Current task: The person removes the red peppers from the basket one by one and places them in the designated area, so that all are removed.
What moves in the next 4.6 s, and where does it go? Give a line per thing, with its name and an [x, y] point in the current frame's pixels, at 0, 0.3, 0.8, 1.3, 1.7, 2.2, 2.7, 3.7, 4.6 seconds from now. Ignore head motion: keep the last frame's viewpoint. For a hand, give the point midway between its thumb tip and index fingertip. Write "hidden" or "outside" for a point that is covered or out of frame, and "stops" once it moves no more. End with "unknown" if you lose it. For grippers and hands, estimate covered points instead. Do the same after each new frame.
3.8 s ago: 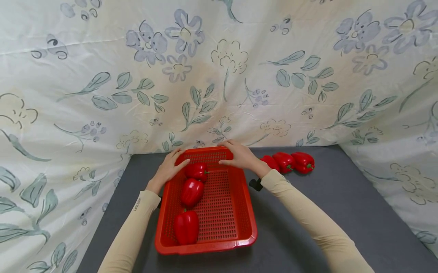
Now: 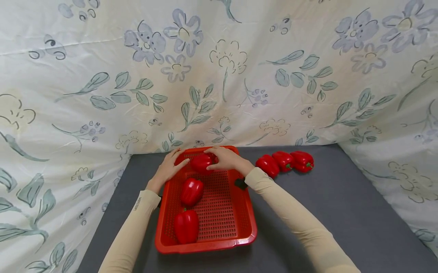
red bell pepper: [202, 162] [208, 159] [217, 156] [224, 153] [229, 153] [238, 156] [249, 156] [274, 161] [299, 172]
right hand: [207, 161] [212, 157] [222, 154] [230, 152] [236, 152] [246, 156] [256, 157] [284, 163] [310, 173]

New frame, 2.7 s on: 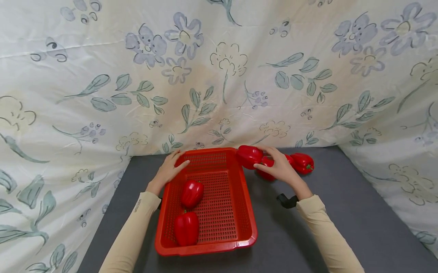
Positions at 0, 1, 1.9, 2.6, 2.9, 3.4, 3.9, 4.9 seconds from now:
red bell pepper: [250, 157] [276, 162] [299, 172] [316, 182] stops
right hand: [257, 158] [285, 163] [310, 173] [326, 183] [328, 185] [324, 182] [325, 182] [313, 165]

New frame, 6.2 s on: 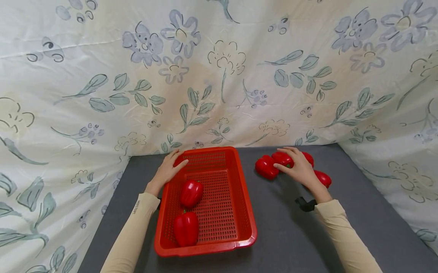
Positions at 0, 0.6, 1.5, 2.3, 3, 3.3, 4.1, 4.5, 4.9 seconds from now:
right hand: [278, 158] [264, 158] [238, 158] [219, 157] [205, 167] [199, 172] [190, 184] [188, 186] [188, 190]

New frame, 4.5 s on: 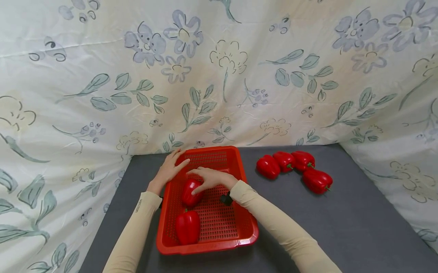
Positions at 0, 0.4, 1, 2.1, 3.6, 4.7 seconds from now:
red bell pepper: [192, 193] [192, 193] [193, 192] [195, 185] [212, 168] [239, 160]
right hand: [190, 184] [190, 188] [191, 189] [194, 182] [213, 165] [242, 157]

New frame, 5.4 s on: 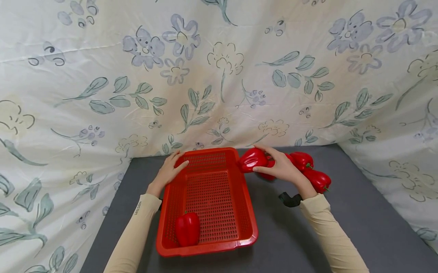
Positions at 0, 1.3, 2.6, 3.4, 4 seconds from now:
red bell pepper: [253, 160] [281, 169] [290, 178] stops
right hand: [257, 158] [286, 167] [294, 177] [291, 173] [278, 166]

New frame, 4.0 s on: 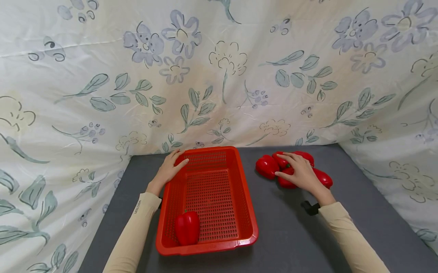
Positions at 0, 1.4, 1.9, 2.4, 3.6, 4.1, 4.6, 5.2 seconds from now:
right hand: [279, 165] [238, 162] [224, 169] [209, 177] [186, 207] [183, 215] [183, 220] [184, 222]

